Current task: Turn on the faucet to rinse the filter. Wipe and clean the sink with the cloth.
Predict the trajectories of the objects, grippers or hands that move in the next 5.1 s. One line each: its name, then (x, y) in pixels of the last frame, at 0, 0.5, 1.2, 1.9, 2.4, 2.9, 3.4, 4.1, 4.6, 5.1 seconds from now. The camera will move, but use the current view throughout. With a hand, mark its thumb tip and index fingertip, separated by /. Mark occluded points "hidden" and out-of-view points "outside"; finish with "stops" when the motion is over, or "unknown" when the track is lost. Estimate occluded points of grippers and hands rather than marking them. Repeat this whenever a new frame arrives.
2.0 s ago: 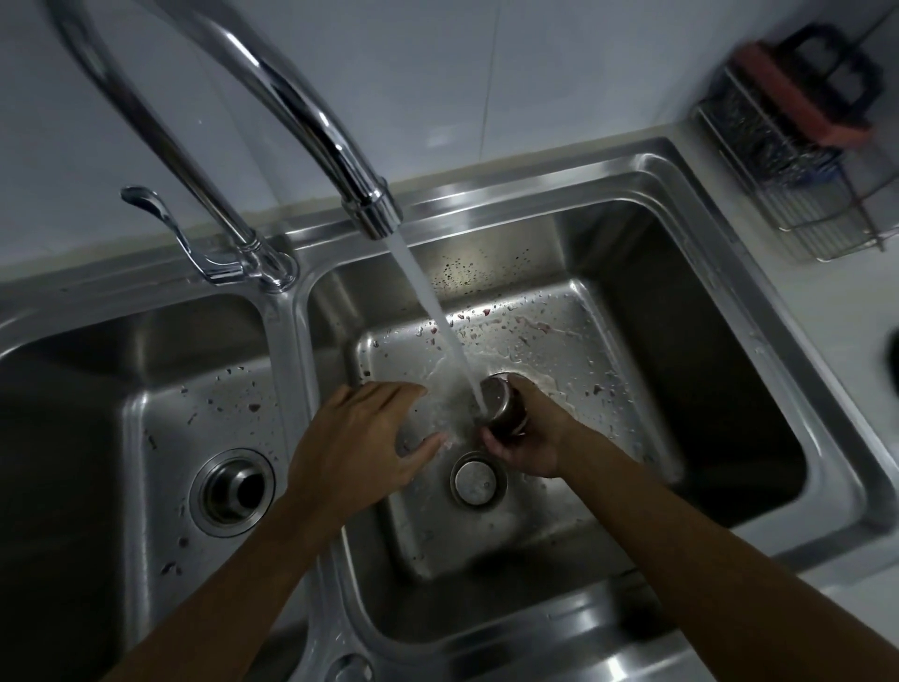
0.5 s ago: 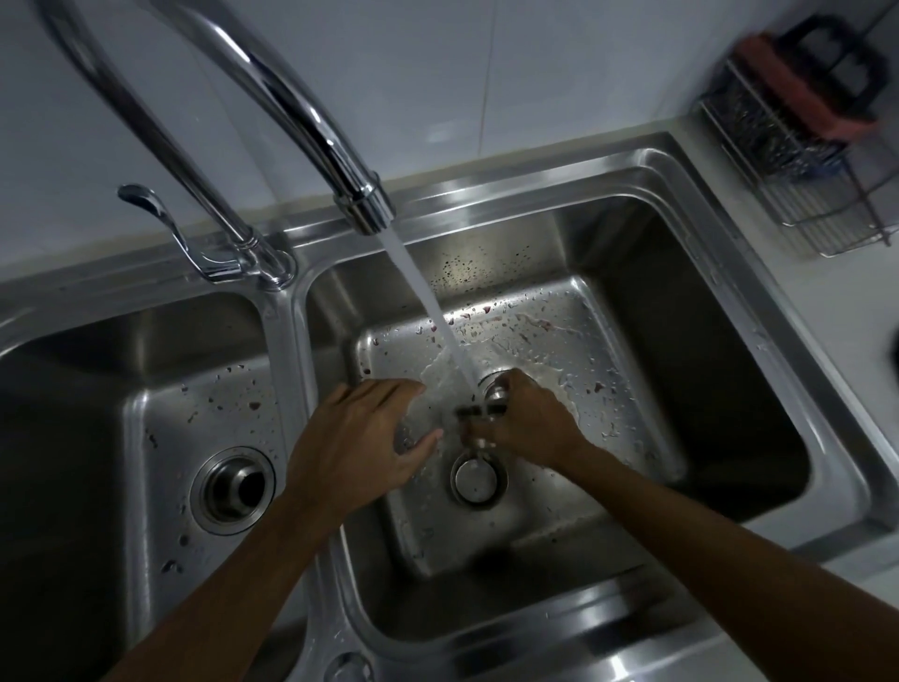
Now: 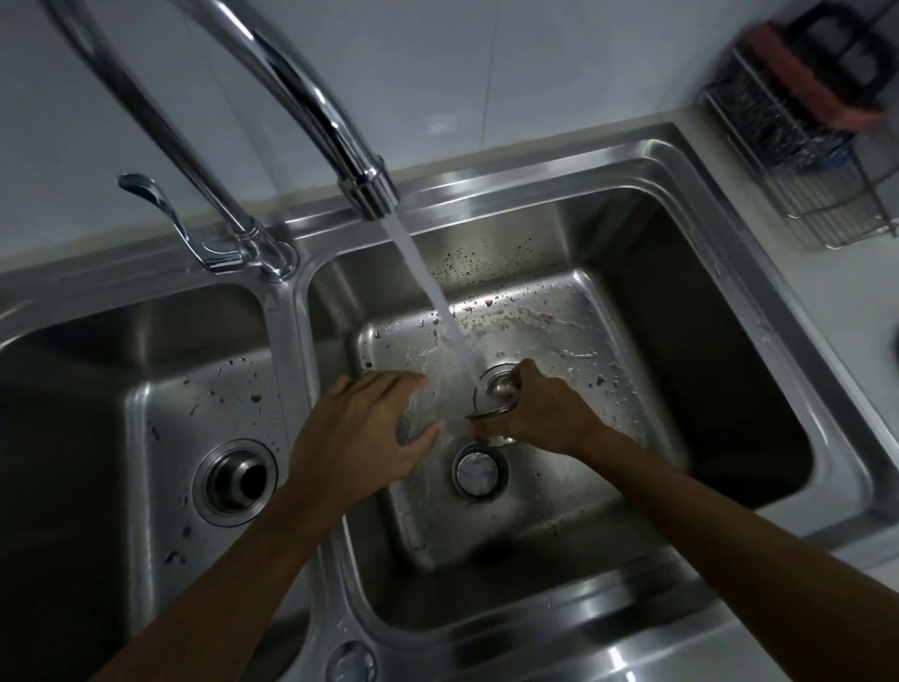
round metal sink strainer: (496, 419) (491, 334) (489, 400) (542, 441) stops
chrome faucet lever handle: (170, 218) (170, 218) (170, 218) (170, 218) (170, 218) (162, 209) (198, 256) (183, 235) stops
black cloth: outside outside outside outside outside outside outside outside outside (887, 344)
left hand: (438, 425)/(416, 381) (439, 424)/(417, 380) (436, 425)/(416, 379) (435, 424)/(417, 377) (404, 383)/(374, 333) (184, 192)/(116, 138) (192, 233)/(160, 184) (336, 361)/(267, 292) outside (885, 394)/(844, 316)
right hand: (467, 429)/(510, 380) (456, 352)/(503, 296) (465, 421)/(499, 363) (533, 469)/(556, 409) (466, 400)/(462, 386) (254, 278)/(235, 233) (252, 285)/(263, 239) (356, 341)/(346, 311) outside outside

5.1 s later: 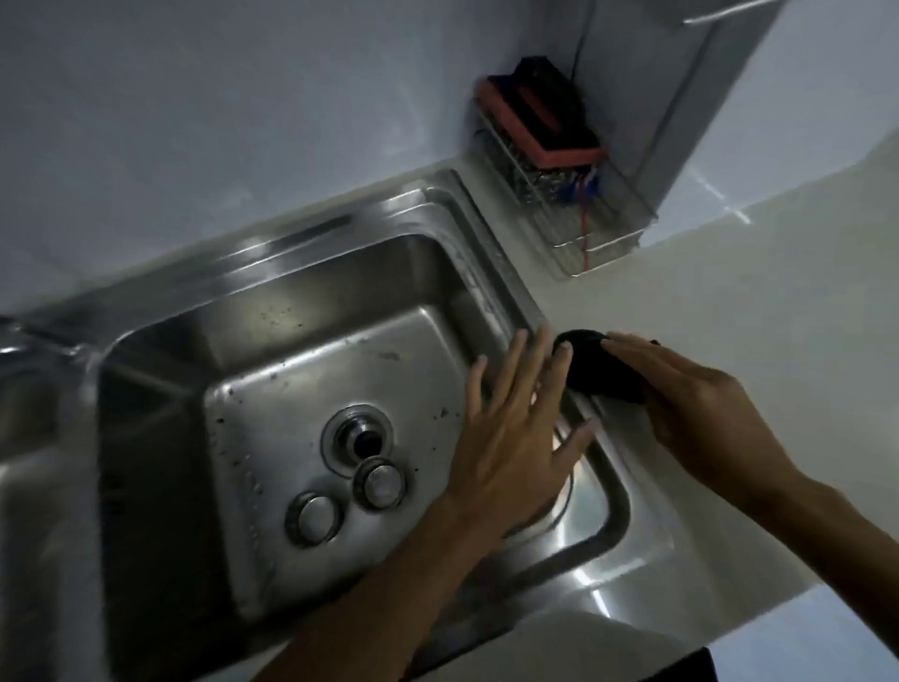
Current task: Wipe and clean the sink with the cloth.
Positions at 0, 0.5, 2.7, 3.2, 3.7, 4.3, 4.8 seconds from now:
black cloth: (601, 366) (193, 474) hidden hidden (455, 486) (428, 381) (348, 436)
left hand: (588, 417)/(558, 343) (164, 501)/(135, 444) (119, 483)/(98, 426) (131, 486)/(113, 428) (128, 487)/(112, 427) (137, 488)/(124, 430) (134, 490)/(124, 433)
right hand: (635, 393)/(608, 340) (232, 473)/(188, 446) unknown

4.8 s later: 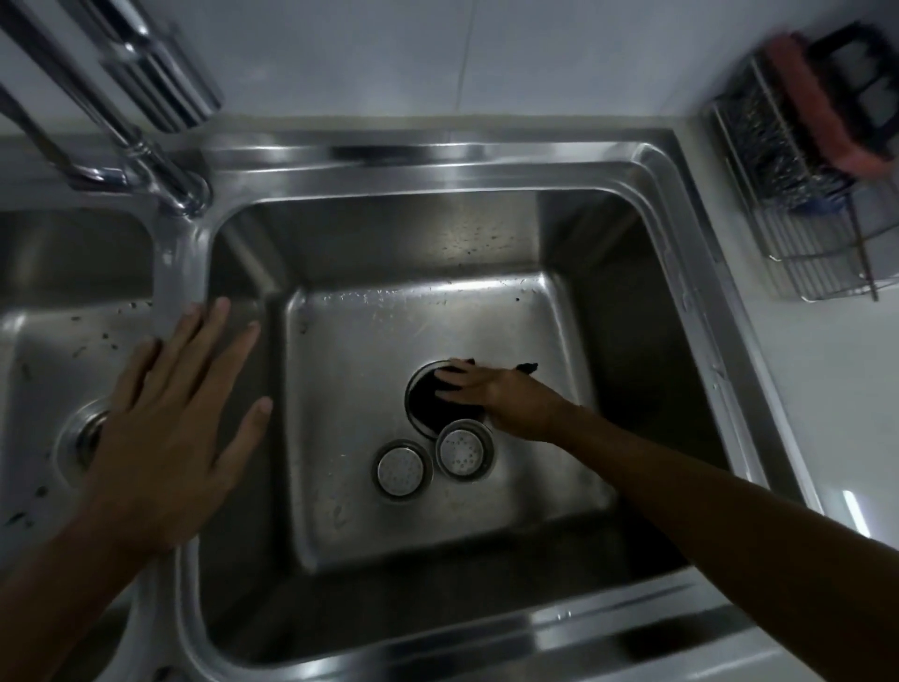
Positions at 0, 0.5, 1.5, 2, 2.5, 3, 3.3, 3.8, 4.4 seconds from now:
black cloth: (447, 394) (473, 313) (329, 398) (309, 431) (304, 370) (307, 427) (455, 319) (362, 393) outside
left hand: (258, 403)/(244, 327) (261, 403)/(249, 329) (263, 400)/(249, 326) (263, 398)/(243, 321) (262, 396)/(242, 321) (261, 399)/(246, 324) (266, 402)/(247, 324) (273, 471)/(216, 375) outside
right hand: (483, 401)/(440, 384) (499, 341)/(477, 296) (363, 398)/(328, 396) (341, 426)/(312, 419) (318, 378)/(308, 361) (310, 419)/(289, 398) (472, 354)/(464, 311) (381, 386)/(365, 370) outside

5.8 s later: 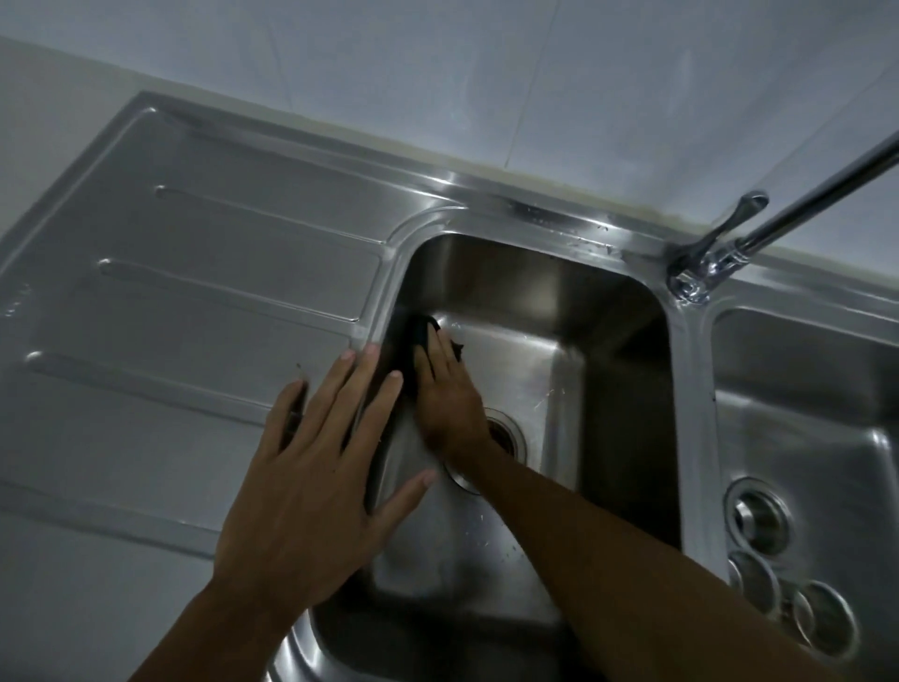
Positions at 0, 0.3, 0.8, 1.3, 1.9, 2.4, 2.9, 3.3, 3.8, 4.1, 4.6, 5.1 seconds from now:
black cloth: (433, 340) (475, 330) (672, 538) (697, 479) (386, 459) (519, 524) (502, 401) (539, 573) (349, 608) (433, 583) (501, 375) (475, 460)
right hand: (425, 395)/(425, 352) (489, 352)/(484, 335) (701, 568)/(665, 533) (736, 514)/(691, 469) (399, 503)/(392, 450) (513, 555)/(515, 503) (499, 437)/(502, 385) (549, 589)/(564, 567) (367, 613)/(360, 594) (462, 619)/(418, 560) (514, 413)/(513, 363) (473, 446)/(465, 466)

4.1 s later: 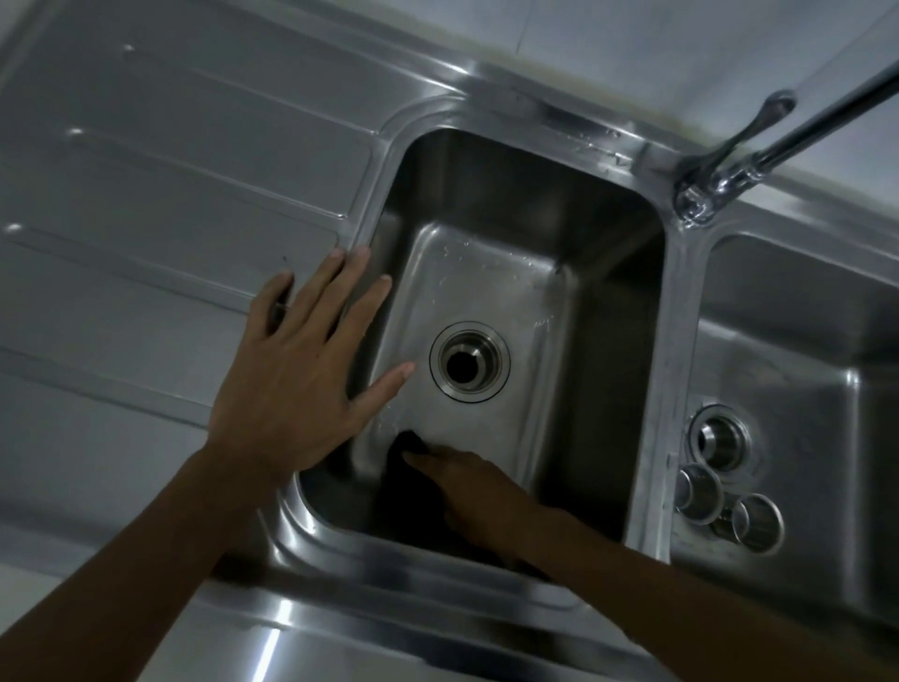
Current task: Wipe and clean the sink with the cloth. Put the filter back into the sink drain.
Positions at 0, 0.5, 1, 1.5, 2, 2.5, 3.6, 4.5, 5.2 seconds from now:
round metal sink strainer: (756, 522) (756, 522) (756, 522) (756, 522) (756, 522) (756, 522) (746, 521) (719, 441) (719, 441)
round metal sink strainer: (695, 494) (695, 494) (695, 494) (695, 494) (695, 494) (695, 494) hidden (694, 493) (710, 342)
black cloth: (412, 470) (493, 290) (460, 368) (591, 404) outside outside outside hidden hidden
left hand: (400, 358)/(367, 274) (402, 358)/(371, 276) (400, 361)/(374, 277) (507, 417)/(478, 335) outside outside (768, 565)/(765, 480) (728, 537)/(694, 425) (626, 444)/(558, 323)
right hand: (435, 499)/(399, 450) (502, 328)/(507, 279) (459, 355)/(450, 373) (608, 383)/(611, 424) outside outside (763, 547)/(782, 491) (715, 537)/(709, 451) (692, 407)/(734, 307)

